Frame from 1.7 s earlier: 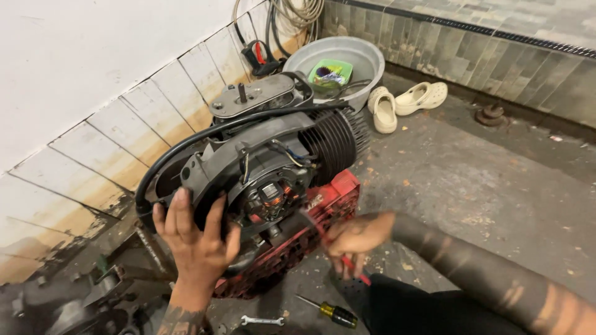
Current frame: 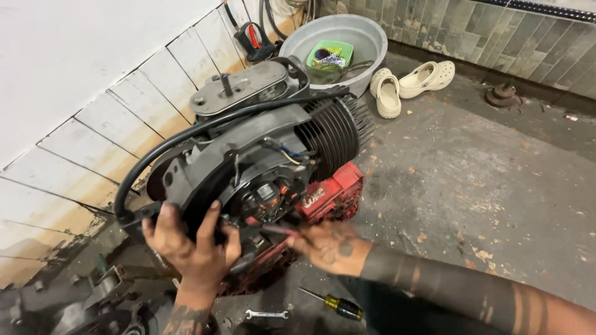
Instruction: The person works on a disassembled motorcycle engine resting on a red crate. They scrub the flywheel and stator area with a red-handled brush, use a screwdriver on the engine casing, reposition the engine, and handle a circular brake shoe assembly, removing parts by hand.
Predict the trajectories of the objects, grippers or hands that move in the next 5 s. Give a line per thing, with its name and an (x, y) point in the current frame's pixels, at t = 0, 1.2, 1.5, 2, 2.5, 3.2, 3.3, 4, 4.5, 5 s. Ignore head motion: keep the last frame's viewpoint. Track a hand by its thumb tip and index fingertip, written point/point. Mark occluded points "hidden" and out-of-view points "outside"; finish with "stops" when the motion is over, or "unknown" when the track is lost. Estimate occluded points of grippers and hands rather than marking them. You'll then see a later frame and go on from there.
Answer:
red-handled brush: (296, 234) (278, 217) (278, 242) (267, 249) (279, 233) (292, 265) (291, 266) (302, 249) (320, 269) (266, 261)
left hand: (224, 222)/(216, 203) (218, 227)/(210, 207) (218, 229)/(210, 208) (218, 230)/(211, 210) (218, 230)/(211, 209) (218, 229)/(211, 209) (219, 229)/(211, 209) (215, 235)/(205, 213) (202, 274)/(195, 234) outside/(190, 312)
right hand: (297, 243)/(306, 248) (281, 231)/(285, 245) (275, 239)/(282, 260) (272, 254)/(279, 259) (286, 246)/(289, 257) (282, 262)/(289, 281) (282, 265)/(287, 284) (294, 246)/(304, 264) (325, 279)/(326, 273) (281, 302)/(276, 252)

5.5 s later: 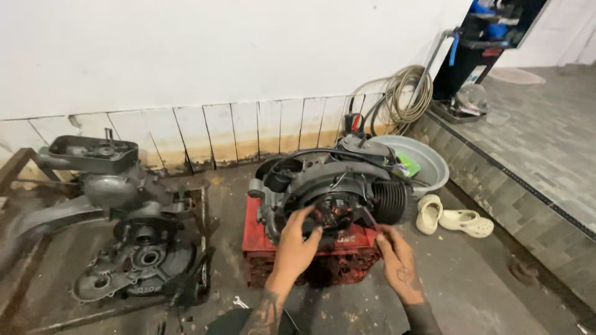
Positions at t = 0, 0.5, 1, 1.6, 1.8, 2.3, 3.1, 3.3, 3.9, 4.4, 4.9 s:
red-handled brush: (375, 227) (361, 219) (361, 225) (354, 244) (355, 246) (362, 228) (331, 266) (323, 277) (324, 276) (336, 257) (335, 268)
left hand: (317, 235)/(311, 211) (334, 233)/(324, 210) (334, 233)/(319, 210) (336, 237)/(320, 210) (335, 240)/(319, 210) (333, 249)/(320, 212) (311, 234)/(312, 220) (313, 236)/(313, 220) (312, 238)/(312, 223) (315, 239)/(314, 222) (317, 243)/(317, 224)
right hand: (380, 243)/(376, 234) (366, 228)/(367, 224) (364, 232)/(365, 227) (356, 246)/(358, 239) (354, 249)/(360, 238) (357, 240)/(360, 234) (333, 251)/(345, 241) (325, 271)/(328, 261) (321, 263)/(326, 251) (337, 246)/(334, 246) (337, 244)/(333, 245)

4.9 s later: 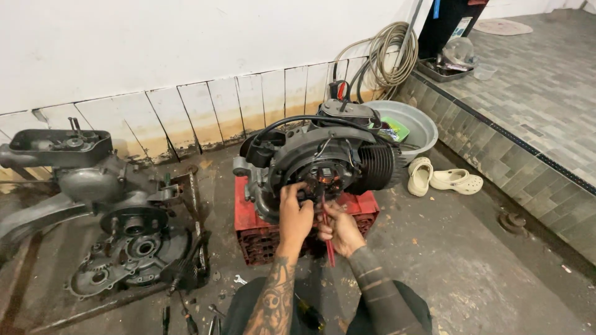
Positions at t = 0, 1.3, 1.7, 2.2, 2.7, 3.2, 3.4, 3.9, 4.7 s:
red-handled brush: (327, 225) (330, 204) (333, 189) (328, 193) (331, 190) (339, 187) (345, 188) (347, 188) (350, 188)
right hand: (327, 203)/(324, 205) (332, 208)/(332, 208) (335, 197)/(332, 195) (334, 199)/(328, 202) (336, 198)/(330, 200) (344, 195)/(338, 199) (346, 193)/(339, 197) (349, 195)/(342, 201) (349, 193)/(347, 196)

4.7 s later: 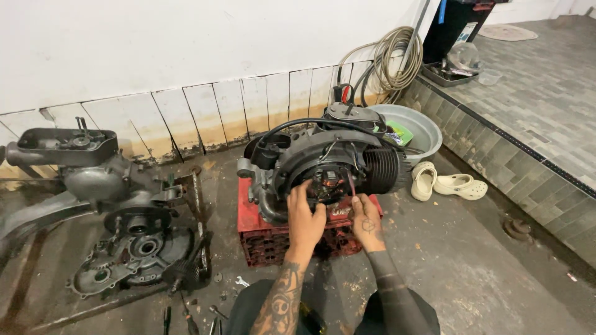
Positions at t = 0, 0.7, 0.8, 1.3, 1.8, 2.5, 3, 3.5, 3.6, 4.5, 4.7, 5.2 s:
red-handled brush: (354, 192) (355, 194) (352, 193) (352, 193) (355, 194) (410, 215) (370, 218) (367, 219) (369, 220) (366, 200) (364, 190) (358, 202)
grey engine with finned cylinder and black cable: (324, 161) (324, 161) (324, 161) (324, 161) (324, 161) (324, 161) (324, 164) (327, 161) (327, 161) (326, 158) (323, 155) (329, 150)
red plastic crate: (308, 227) (308, 227) (308, 227) (308, 227) (308, 227) (308, 227) (307, 225) (309, 220) (309, 221) (302, 217) (296, 217) (290, 213)
left hand: (321, 207)/(313, 182) (319, 207)/(312, 181) (319, 208)/(312, 181) (321, 207)/(313, 182) (321, 209)/(314, 182) (266, 202)/(264, 187) (249, 209)/(239, 217) (255, 205)/(245, 209) (256, 205)/(245, 209) (256, 218)/(243, 222) (258, 220)/(243, 225) (282, 226)/(266, 235)
right hand: (353, 197)/(351, 200) (357, 200)/(350, 205) (356, 199)/(348, 204) (354, 199)/(347, 204) (357, 199)/(350, 204) (402, 205)/(400, 217) (352, 214)/(370, 218) (344, 217)/(372, 221) (344, 217)/(369, 220) (354, 199)/(366, 199) (346, 199)/(359, 191) (353, 181)/(359, 166)

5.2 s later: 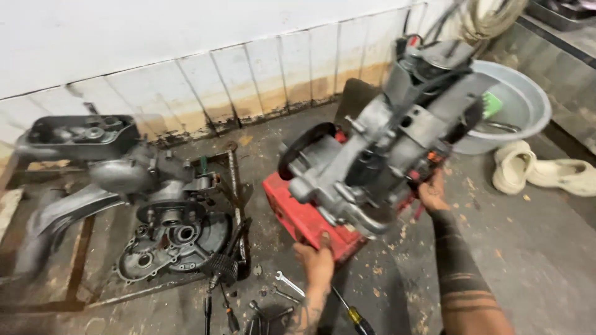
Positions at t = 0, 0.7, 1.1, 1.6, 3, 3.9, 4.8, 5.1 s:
red-handled brush: (421, 207) hidden hidden (400, 256) (415, 248) outside (480, 220) (479, 220)
grey engine with finned cylinder and black cable: (391, 144) (412, 137) (401, 142) (407, 151) (369, 154) (375, 157) stops
red plastic crate: (335, 219) (350, 217) (342, 229) (344, 238) (350, 253) stops
left hand: (325, 237)/(306, 244) (350, 244)/(318, 239) (287, 190)/(285, 191) (291, 202)/(296, 209) (294, 267)/(306, 271) (337, 262)/(323, 211) (384, 264)/(381, 226) (379, 259)/(377, 221)
right hand: (416, 180)/(427, 161) (441, 167)/(448, 163) (391, 240)/(401, 232) (376, 252)/(403, 233) (398, 258)/(405, 234) outside (462, 224)/(459, 217) (453, 224)/(449, 218)

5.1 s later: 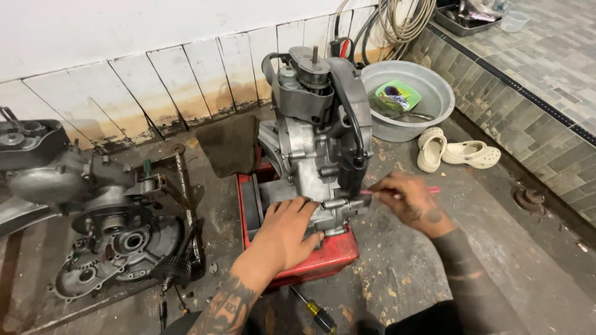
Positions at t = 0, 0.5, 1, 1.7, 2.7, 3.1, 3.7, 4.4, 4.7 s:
red-handled brush: (395, 192) (373, 205) (408, 212) (377, 259) (408, 178) (402, 160) (405, 234) (392, 237) (401, 220)
grey engine with finned cylinder and black cable: (314, 144) (314, 144) (314, 144) (332, 147) (322, 137) (312, 136) (307, 147) (308, 138) (305, 131)
red plastic crate: (298, 237) (298, 237) (298, 237) (309, 245) (315, 225) (313, 225) (305, 229) (307, 222) (308, 215)
left hand: (317, 236)/(313, 203) (314, 243)/(315, 212) (224, 181)/(222, 174) (248, 185)/(250, 186) (275, 218)/(272, 218) (285, 231)/(280, 227) (200, 188)/(192, 190) (218, 197)/(221, 198) (218, 203)/(217, 201)
right hand: (376, 198)/(373, 193) (368, 212)/(364, 207) (397, 211)/(398, 217) (353, 246)/(373, 258) (378, 199)/(397, 176) (384, 184)/(390, 175) (378, 233)/(387, 241) (371, 235)/(381, 235) (380, 222)/(391, 218)

